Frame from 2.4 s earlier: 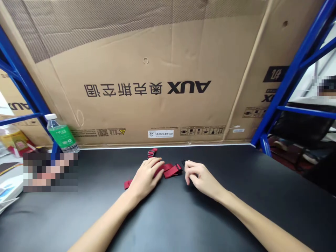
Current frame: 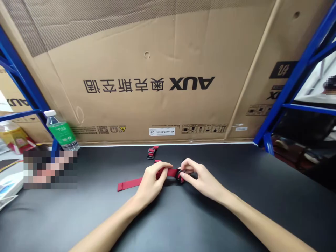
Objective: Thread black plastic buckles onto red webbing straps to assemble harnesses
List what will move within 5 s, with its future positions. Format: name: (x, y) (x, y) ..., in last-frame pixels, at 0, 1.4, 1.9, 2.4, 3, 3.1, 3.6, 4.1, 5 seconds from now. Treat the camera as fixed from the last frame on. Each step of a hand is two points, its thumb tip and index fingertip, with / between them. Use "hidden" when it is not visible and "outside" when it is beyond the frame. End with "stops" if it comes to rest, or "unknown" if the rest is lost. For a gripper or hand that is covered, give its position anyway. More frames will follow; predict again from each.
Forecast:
red webbing strap: (172, 173) (175, 181) (178, 173) (183, 177) (180, 180) (180, 177) (185, 173) (174, 161) (168, 183)
black plastic buckle: (180, 176) (183, 181) (185, 172) (175, 178) (170, 179) (169, 177) (176, 171) (187, 170) (204, 175)
left hand: (167, 168)/(173, 170) (180, 184)/(178, 176) (174, 175)/(173, 173) (176, 177)/(175, 177) (167, 173)/(171, 177) (167, 172)/(171, 175) (171, 167)/(173, 171) (142, 146)/(143, 147) (156, 160)/(153, 170)
right hand: (178, 173)/(183, 173) (175, 176)/(180, 175) (183, 167)/(180, 168) (177, 178)/(184, 182) (182, 176)/(190, 182) (183, 183)/(178, 175) (172, 180)/(172, 175) (183, 177)/(184, 177) (186, 168)/(180, 162)

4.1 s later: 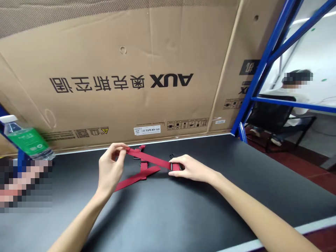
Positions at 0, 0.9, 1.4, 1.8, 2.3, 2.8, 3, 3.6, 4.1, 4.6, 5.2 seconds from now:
red webbing strap: (155, 160) (149, 183) (144, 207) stops
red webbing strap: (144, 167) (144, 167) (150, 169) (162, 166) (168, 177) (159, 177) (160, 172) (162, 177) (169, 175) (156, 166) (158, 167)
black plastic buckle: (172, 167) (188, 169) (197, 171) stops
left hand: (124, 148)/(125, 148) (140, 160)/(138, 171) (153, 169)/(152, 170) (158, 169)/(161, 165) (169, 176)/(166, 168) (168, 180)/(167, 175) (165, 175)/(166, 171) (165, 181)/(162, 174) (152, 167)/(157, 163) (150, 163)/(151, 161) (152, 162)/(151, 165)
right hand: (168, 174)/(170, 174) (171, 164)/(166, 159) (164, 170)/(160, 173) (162, 172)/(155, 161) (166, 169)/(158, 162) (164, 169)/(161, 167) (166, 165)/(163, 166) (163, 175)/(170, 179) (166, 170)/(172, 177) (160, 170)/(157, 168) (161, 174)/(162, 174)

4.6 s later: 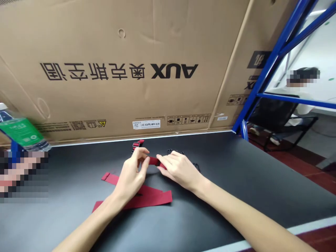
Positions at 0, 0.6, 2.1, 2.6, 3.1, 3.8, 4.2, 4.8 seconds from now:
red webbing strap: (154, 162) (155, 163) hidden (115, 178) stops
red webbing strap: (138, 144) (138, 144) (138, 144) (138, 144) (159, 172) (161, 168) (169, 170) (157, 168)
black plastic buckle: (135, 151) (135, 151) (135, 151) (135, 151) (153, 170) (149, 169) (167, 179) (161, 176)
right hand: (158, 165)/(155, 163) (159, 169)/(160, 169) (172, 160)/(171, 163) (168, 163)/(166, 165) (151, 179)/(152, 167) (157, 173)/(154, 163) (167, 156)/(168, 153) (158, 174)/(163, 176)

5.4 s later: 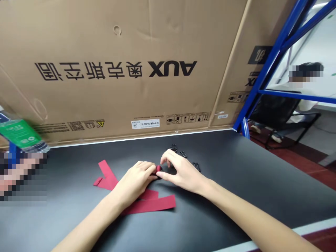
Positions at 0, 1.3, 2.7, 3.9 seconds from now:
red webbing strap: (158, 169) (164, 171) (154, 164) (160, 172)
left hand: (156, 174)/(154, 178) (155, 169)/(155, 170) (142, 158)/(147, 161) (148, 154)/(145, 156)
right hand: (158, 175)/(161, 171) (159, 171)/(165, 178) (157, 167)/(160, 168) (153, 171)/(150, 159)

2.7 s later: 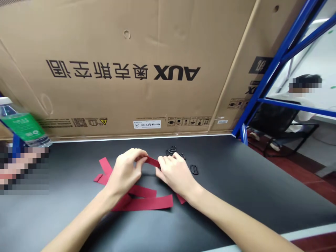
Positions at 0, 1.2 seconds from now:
red webbing strap: (154, 163) (161, 170)
left hand: (143, 156)/(148, 160) (150, 152)/(147, 154)
right hand: (157, 167)/(160, 167) (154, 170)/(151, 159)

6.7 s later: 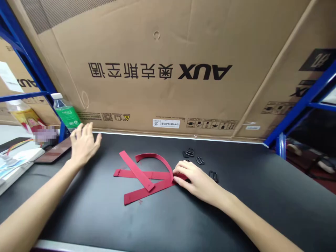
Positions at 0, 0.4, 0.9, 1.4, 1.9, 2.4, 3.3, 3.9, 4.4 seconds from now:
red webbing strap: (149, 191) (149, 191) (149, 191) (149, 191) (161, 197) (144, 206) stops
red webbing strap: (160, 158) (171, 166) (155, 146) stops
red webbing strap: (144, 174) (144, 174) (153, 174) (167, 165) (219, 148) (214, 165) (191, 174) (192, 174) (190, 180)
black plastic buckle: hidden hidden hidden (196, 162) (196, 162) (196, 168) (170, 163) (173, 165) (179, 165)
left hand: (101, 132)/(93, 122) (165, 168)/(166, 170) (162, 174)/(163, 174) (165, 168)/(165, 171) (177, 195)/(188, 182) (189, 171)/(190, 166) (168, 169)/(173, 162) (170, 171)/(177, 163) (174, 168)/(177, 156)
right hand: (174, 178)/(173, 180) (173, 180)/(168, 175) (184, 160)/(179, 158) (168, 183)/(164, 172) (230, 130)/(224, 145) (206, 138)/(205, 151) (181, 164)/(179, 169) (181, 163)/(180, 168) (178, 166)/(175, 165)

